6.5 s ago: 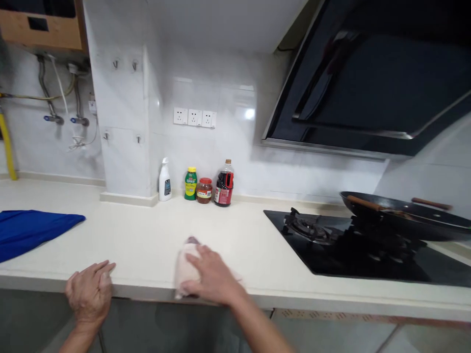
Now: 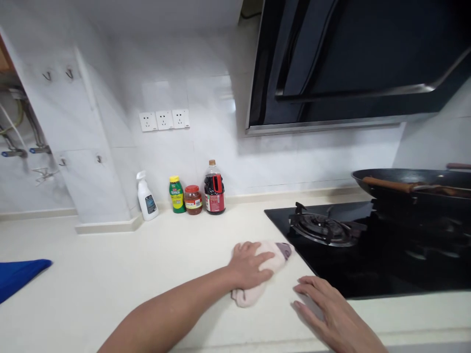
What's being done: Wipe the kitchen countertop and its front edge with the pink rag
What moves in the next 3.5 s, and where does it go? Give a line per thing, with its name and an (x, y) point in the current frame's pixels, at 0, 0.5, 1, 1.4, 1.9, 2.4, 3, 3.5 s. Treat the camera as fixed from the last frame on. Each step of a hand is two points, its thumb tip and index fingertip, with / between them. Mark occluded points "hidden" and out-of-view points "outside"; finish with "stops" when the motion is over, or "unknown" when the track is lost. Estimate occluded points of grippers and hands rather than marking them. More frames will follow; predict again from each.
pink rag: (261, 271) (164, 249) (250, 230) (285, 266) outside (241, 269) (83, 305) (108, 339)
left hand: (271, 270)/(271, 253) (174, 241)/(167, 232) (256, 224)/(249, 217) (303, 261)/(288, 246) outside/(346, 332) (245, 261)/(240, 248) (87, 291)/(85, 281) (109, 326)/(110, 305)
right hand: (297, 305)/(295, 291) (300, 303)/(297, 296) (310, 293)/(306, 295) (337, 292)/(325, 281) (364, 283)/(339, 274) (326, 278)/(321, 278) (318, 284)/(316, 283) (311, 286)/(309, 282)

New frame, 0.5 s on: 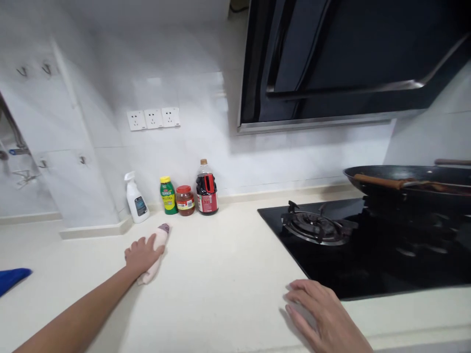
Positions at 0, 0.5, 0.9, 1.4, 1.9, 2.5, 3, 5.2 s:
pink rag: (152, 254) (242, 230) (276, 267) outside (231, 272) (61, 320) outside (153, 283)
left hand: (163, 246)/(156, 236) (248, 225)/(241, 217) (293, 262)/(279, 246) outside/(335, 337) (235, 264)/(230, 251) (65, 304)/(64, 292) (86, 342)/(89, 319) (159, 272)/(153, 257)
right hand: (289, 308)/(286, 300) (299, 296)/(295, 298) (326, 295)/(314, 284) (353, 284)/(329, 274) (316, 279)/(311, 279) (308, 285)/(307, 283) (301, 288)/(300, 282) (300, 293)/(300, 291)

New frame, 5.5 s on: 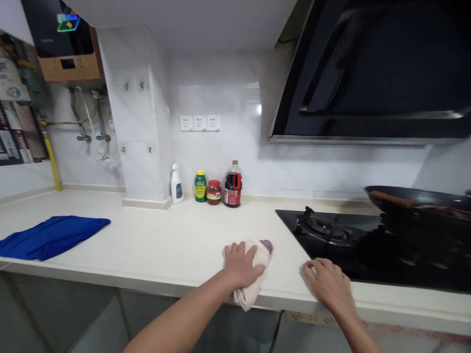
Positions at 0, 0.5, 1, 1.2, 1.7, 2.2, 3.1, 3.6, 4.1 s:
pink rag: (252, 271) (256, 276) (290, 283) (347, 292) (374, 270) (368, 254) (285, 230) (280, 215) (264, 225)
left hand: (265, 267)/(256, 248) (222, 245)/(222, 240) (220, 253)/(220, 249) (221, 254)/(220, 249) (222, 257)/(218, 250) (222, 257)/(220, 249) (270, 289)/(278, 277) unknown
right hand: (306, 266)/(306, 267) (250, 257)/(252, 249) (280, 275)/(275, 264) (342, 282)/(334, 271) (364, 253)/(362, 243) (356, 242)/(367, 243) (277, 224)/(279, 220) (275, 207)/(283, 208) (257, 220)/(258, 215)

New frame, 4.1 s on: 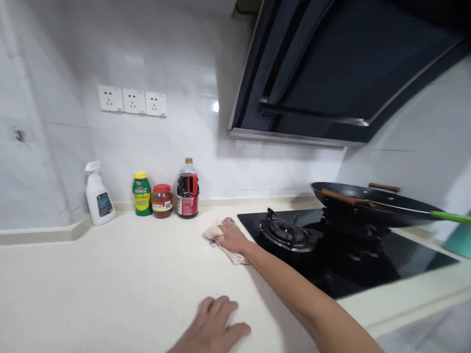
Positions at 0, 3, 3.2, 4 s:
pink rag: (227, 241) (435, 302) (454, 304) (327, 301)
right hand: (218, 237)/(219, 228) (451, 308)/outside (454, 301)/outside (336, 302)/(329, 276)

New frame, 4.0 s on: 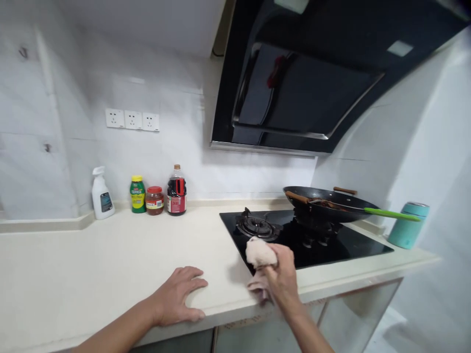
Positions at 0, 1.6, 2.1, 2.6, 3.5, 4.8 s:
pink rag: (261, 265) (186, 225) (186, 230) (192, 241) (208, 272) outside
right hand: (266, 265)/(264, 248) (185, 230)/(185, 224) (189, 233)/(187, 229) unknown

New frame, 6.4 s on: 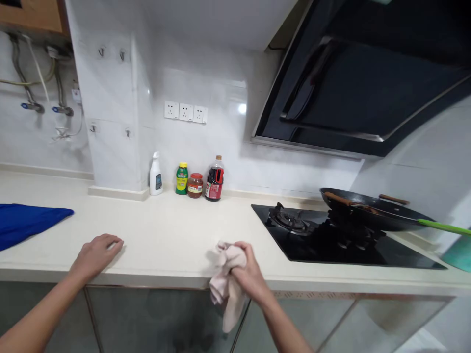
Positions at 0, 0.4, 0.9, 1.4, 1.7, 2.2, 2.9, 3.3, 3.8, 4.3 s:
pink rag: (229, 277) (260, 270) (237, 268) (237, 265) (236, 266) (244, 243) (233, 243) (253, 246) (241, 213) (192, 206)
right hand: (232, 271)/(231, 245) (287, 245)/(286, 234) (229, 265)/(233, 247) (238, 306)/(234, 279) (243, 294)/(231, 274) (254, 227)/(247, 224) (236, 258)/(231, 239) (252, 244)/(252, 239) (232, 213)/(235, 211) (186, 208)/(190, 202)

